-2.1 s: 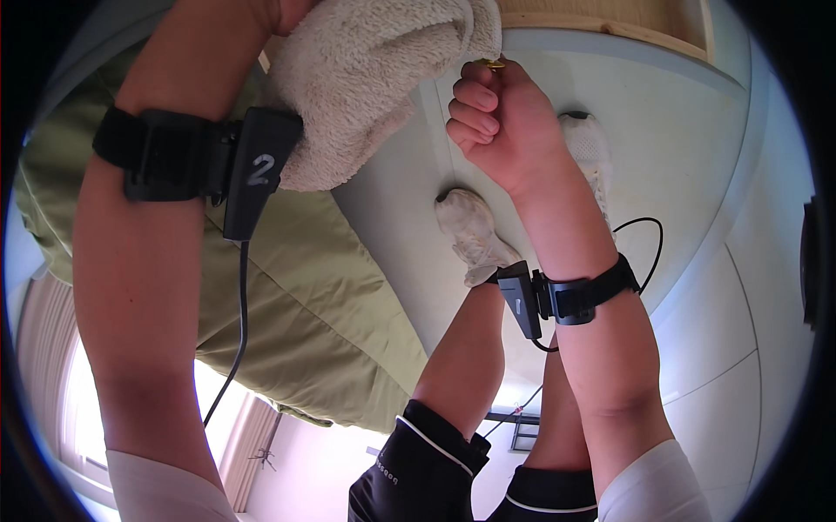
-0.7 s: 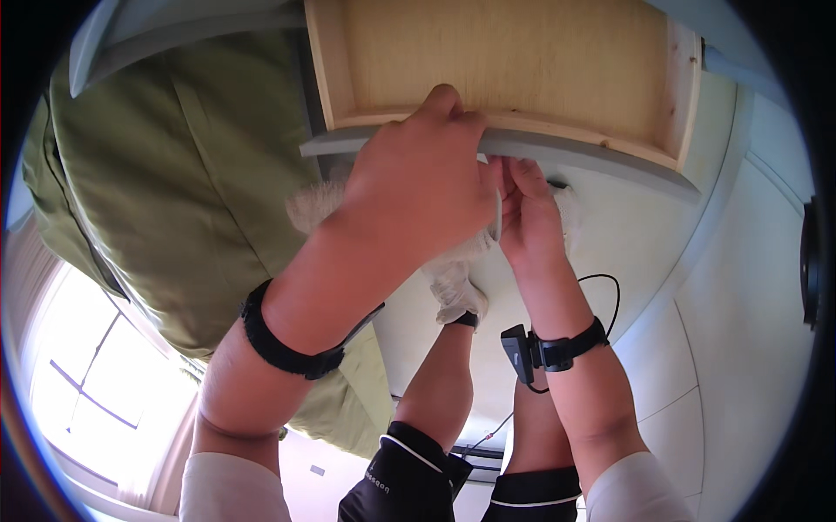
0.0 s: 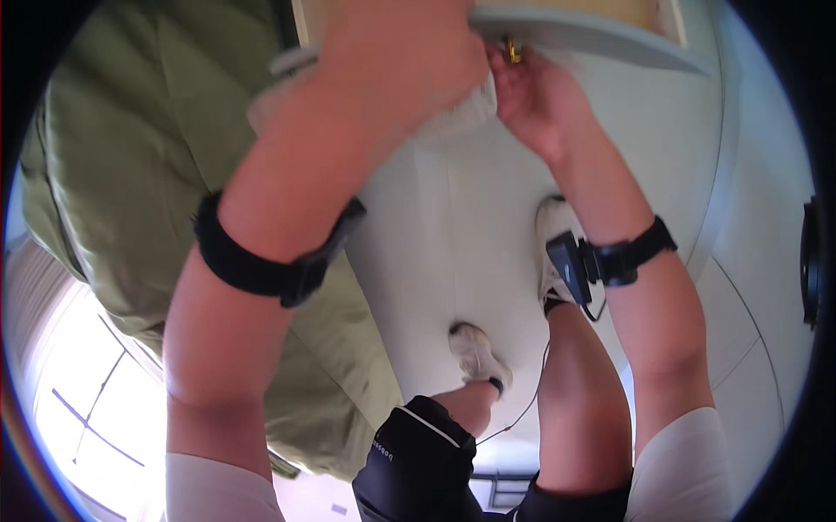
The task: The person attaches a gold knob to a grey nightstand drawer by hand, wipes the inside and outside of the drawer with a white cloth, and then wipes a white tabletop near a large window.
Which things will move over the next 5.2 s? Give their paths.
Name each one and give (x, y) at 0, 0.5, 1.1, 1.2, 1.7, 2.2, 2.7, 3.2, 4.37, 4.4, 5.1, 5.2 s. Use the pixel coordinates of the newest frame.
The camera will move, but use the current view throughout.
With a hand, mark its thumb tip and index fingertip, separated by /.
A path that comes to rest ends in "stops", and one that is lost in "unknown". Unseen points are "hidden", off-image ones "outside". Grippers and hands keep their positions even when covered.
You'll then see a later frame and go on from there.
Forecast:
white cloth: (451, 115) (428, 120) (426, 109) (420, 107) (435, 114) (428, 121) (428, 115) (427, 110) (431, 114) (431, 114) (435, 125) (437, 124)
gold knob: (513, 51) (520, 48) (528, 44) (521, 39) (533, 48) (537, 51) (534, 49) (531, 47) (530, 50) (530, 50) (527, 58) (529, 57)
grey-fronted wooden drawer: (549, 16) outside outside outside (554, 9) stops
left hand: (447, 37)/(433, 28) (462, 35)/(467, 4) (477, 24)/(471, 12) (473, 24)/(469, 6) (480, 27)/(478, 21) (484, 48)/(483, 29) (482, 41)/(481, 23) (485, 38)/(483, 18) (484, 41)/(484, 23) stops
right hand: (521, 31)/(491, 32) (531, 46)/(522, 42) (501, 40)/(530, 40) (491, 38)/(520, 39) (521, 49)/(541, 48) (534, 55)/(543, 56) (537, 48)/(540, 50) (541, 42)/(536, 48) (555, 50)/(521, 49) (555, 50)/(521, 49) (548, 59)/(521, 58) (563, 64)/(535, 62)

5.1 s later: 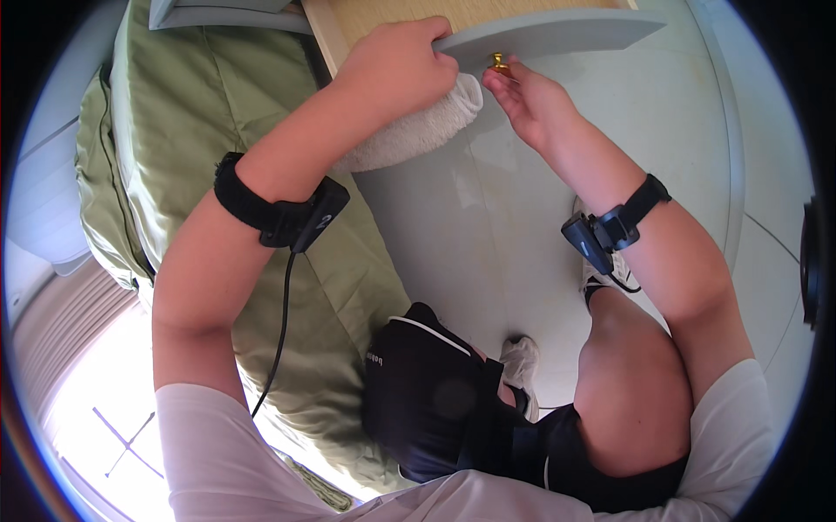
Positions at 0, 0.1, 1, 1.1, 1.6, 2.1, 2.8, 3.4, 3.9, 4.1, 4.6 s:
white cloth: (418, 130) (419, 130) (425, 128) (424, 127) (427, 132) (423, 131) (424, 131) (409, 128) (401, 130) (395, 125) (424, 108)
gold knob: (499, 64) (499, 62) (504, 53) (502, 53) (525, 99) (540, 145) (555, 159) (521, 82) (513, 77) (509, 78) (509, 88)
grey-fronted wooden drawer: (483, 16) (483, 12) (487, 11) (486, 10) (496, 19) (522, 40) (526, 41) (494, 16) (497, 24) (498, 24) (513, 19)
left hand: (437, 59)/(441, 46) (438, 56)/(440, 43) (445, 48)/(437, 42) (444, 47)/(436, 41) (447, 50)/(443, 41) (449, 49)/(443, 41) (452, 47)/(445, 38) (454, 59)/(456, 45) (453, 65)/(460, 56) (449, 58)/(458, 50) (500, 85)/(497, 71)
right hand: (516, 59)/(495, 66) (528, 59)/(506, 65) (508, 56)/(507, 61) (509, 52)/(505, 58) (535, 99)/(520, 94) (546, 162)/(516, 107) (573, 178)/(516, 119) (517, 91)/(522, 82) (508, 88)/(520, 81) (504, 88)/(520, 86) (503, 102)/(521, 94)

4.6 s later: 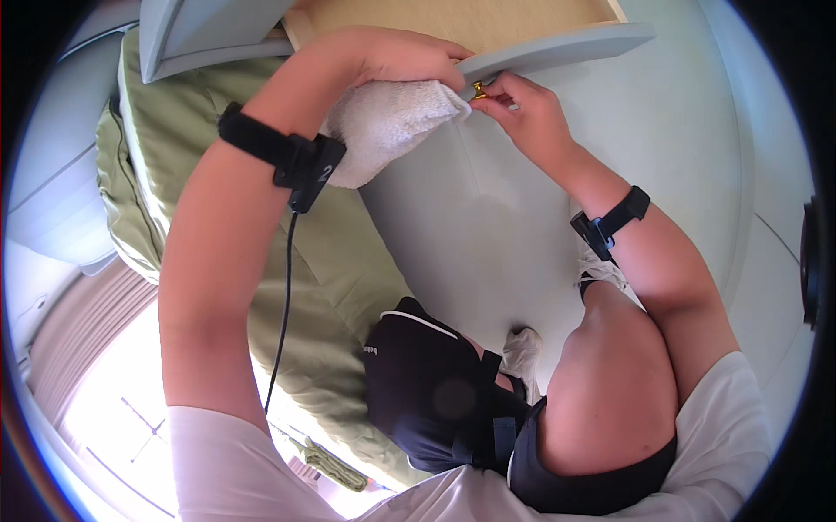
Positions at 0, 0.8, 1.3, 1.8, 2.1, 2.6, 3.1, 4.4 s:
white cloth: (392, 124) (386, 123) (390, 121) (393, 131) (399, 138) (400, 128) (404, 126) (417, 141)
grey-fronted wooden drawer: (470, 23) (468, 29) (470, 30) (462, 32) (466, 34) (470, 41) (472, 42) (454, 32)
left hand: (456, 97)/(465, 76) (453, 87)/(455, 73) (455, 88)/(457, 76) (451, 98)/(459, 83) (452, 98)/(455, 79) (469, 102)/(450, 93) (452, 92)/(467, 77) (463, 109)/(458, 78)
right hand: (473, 107)/(492, 96) (470, 99)/(482, 88) (470, 99)/(479, 84) (462, 106)/(473, 94) (466, 113)/(476, 102) (466, 95)/(460, 120) (470, 96)/(469, 106) (473, 115)/(483, 110)

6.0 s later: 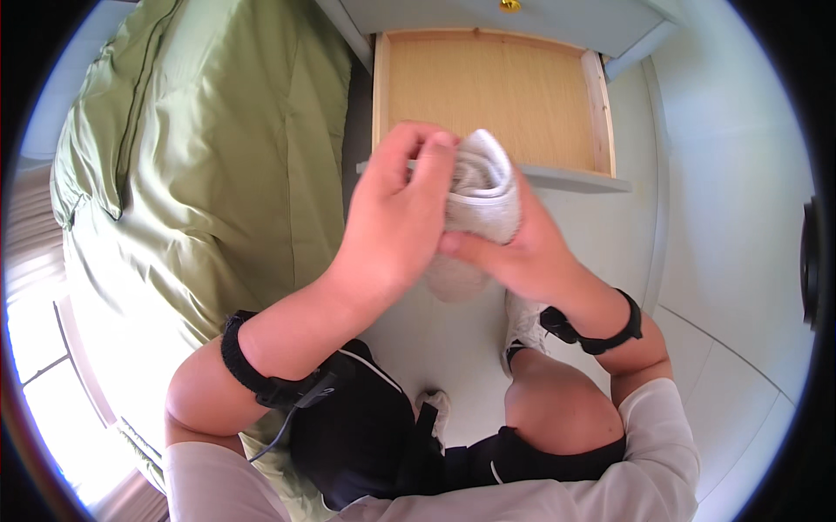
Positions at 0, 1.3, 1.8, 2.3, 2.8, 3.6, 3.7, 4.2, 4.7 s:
white cloth: (473, 209) (535, 66) (423, 93) (550, 152) (541, 74) (596, 198) (609, 203) (623, 183) (612, 127)
grey-fronted wooden drawer: (490, 104) (470, 116) (467, 120) (464, 120) (463, 128) (482, 186) stops
left hand: (445, 142)/(455, 147) (407, 218)/(426, 168) (404, 220)/(429, 158) (390, 215)/(427, 159) (390, 210)/(425, 162) (280, 255)/(280, 209) (263, 265)/(260, 219) (298, 297)/(293, 249) (338, 189)/(343, 122)
right hand: (446, 246)/(456, 168) (548, 93)/(540, 66) (447, 116)/(419, 96) (571, 171)/(534, 152) (562, 90)/(541, 57) (594, 177)/(605, 132) (595, 207)/(610, 159) (625, 201)/(649, 167) (611, 154)/(630, 120)

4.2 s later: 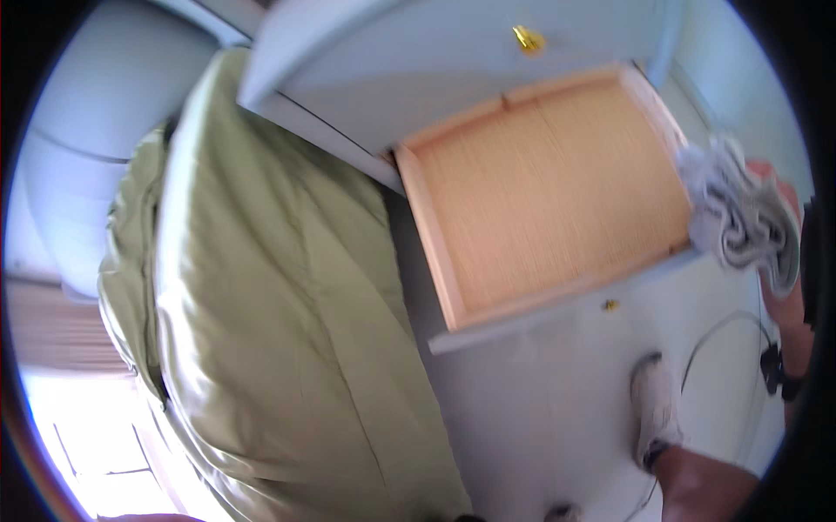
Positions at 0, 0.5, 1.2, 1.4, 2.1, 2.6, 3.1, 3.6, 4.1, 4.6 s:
white cloth: (738, 213) (711, 143) (665, 177) (645, 120) (711, 124) (483, 300) (340, 256) (433, 213) (395, 176) (456, 272)
grey-fronted wooden drawer: (542, 202) (542, 202) (563, 191) (566, 194) (554, 189) (554, 189) (568, 193) (583, 188) (582, 187) (565, 186)
left hand: (358, 509)/(340, 462) (366, 410)/(340, 312) (506, 371)/(518, 307) (506, 375)/(515, 309) (575, 357)/(531, 272) (485, 249)/(479, 245) (334, 232)/(317, 222) (433, 243)/(409, 192) (393, 203)/(371, 160) (402, 328)/(423, 258)
right hand: (746, 236)/(758, 175) (724, 185)/(724, 122) (693, 180)/(660, 161) (673, 124)/(642, 106) (707, 148)/(704, 75) (651, 299)/(634, 217) (642, 293)/(633, 262) (654, 292)/(635, 259) (657, 288)/(636, 259) (655, 285)/(636, 260)

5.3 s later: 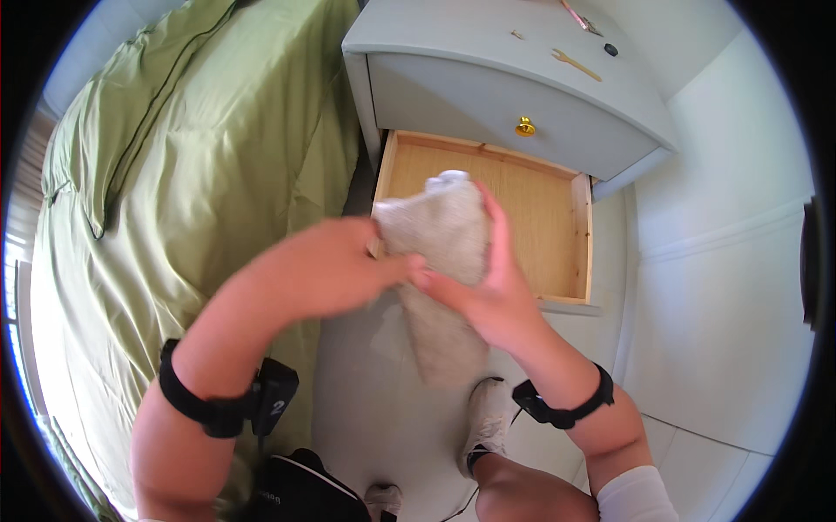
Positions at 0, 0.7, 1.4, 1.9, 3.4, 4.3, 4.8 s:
white cloth: (441, 261) (407, 297) (528, 309) (517, 306) (549, 310) (379, 229) (507, 215)
grey-fronted wooden drawer: (503, 219) (506, 225) (500, 227) (500, 223) (504, 226) (495, 192) (498, 182)
left hand: (410, 263)/(391, 249) (352, 272)/(372, 235) (359, 294)/(367, 278) (382, 298)/(393, 287) (375, 291)/(397, 279) (414, 416)/(444, 399) (404, 398)/(438, 374)
right hand: (420, 283)/(474, 187) (393, 321)/(418, 261) (530, 324)/(541, 277) (509, 317)/(514, 273) (544, 333)/(556, 293) (398, 255)/(360, 236) (521, 242)/(504, 210)

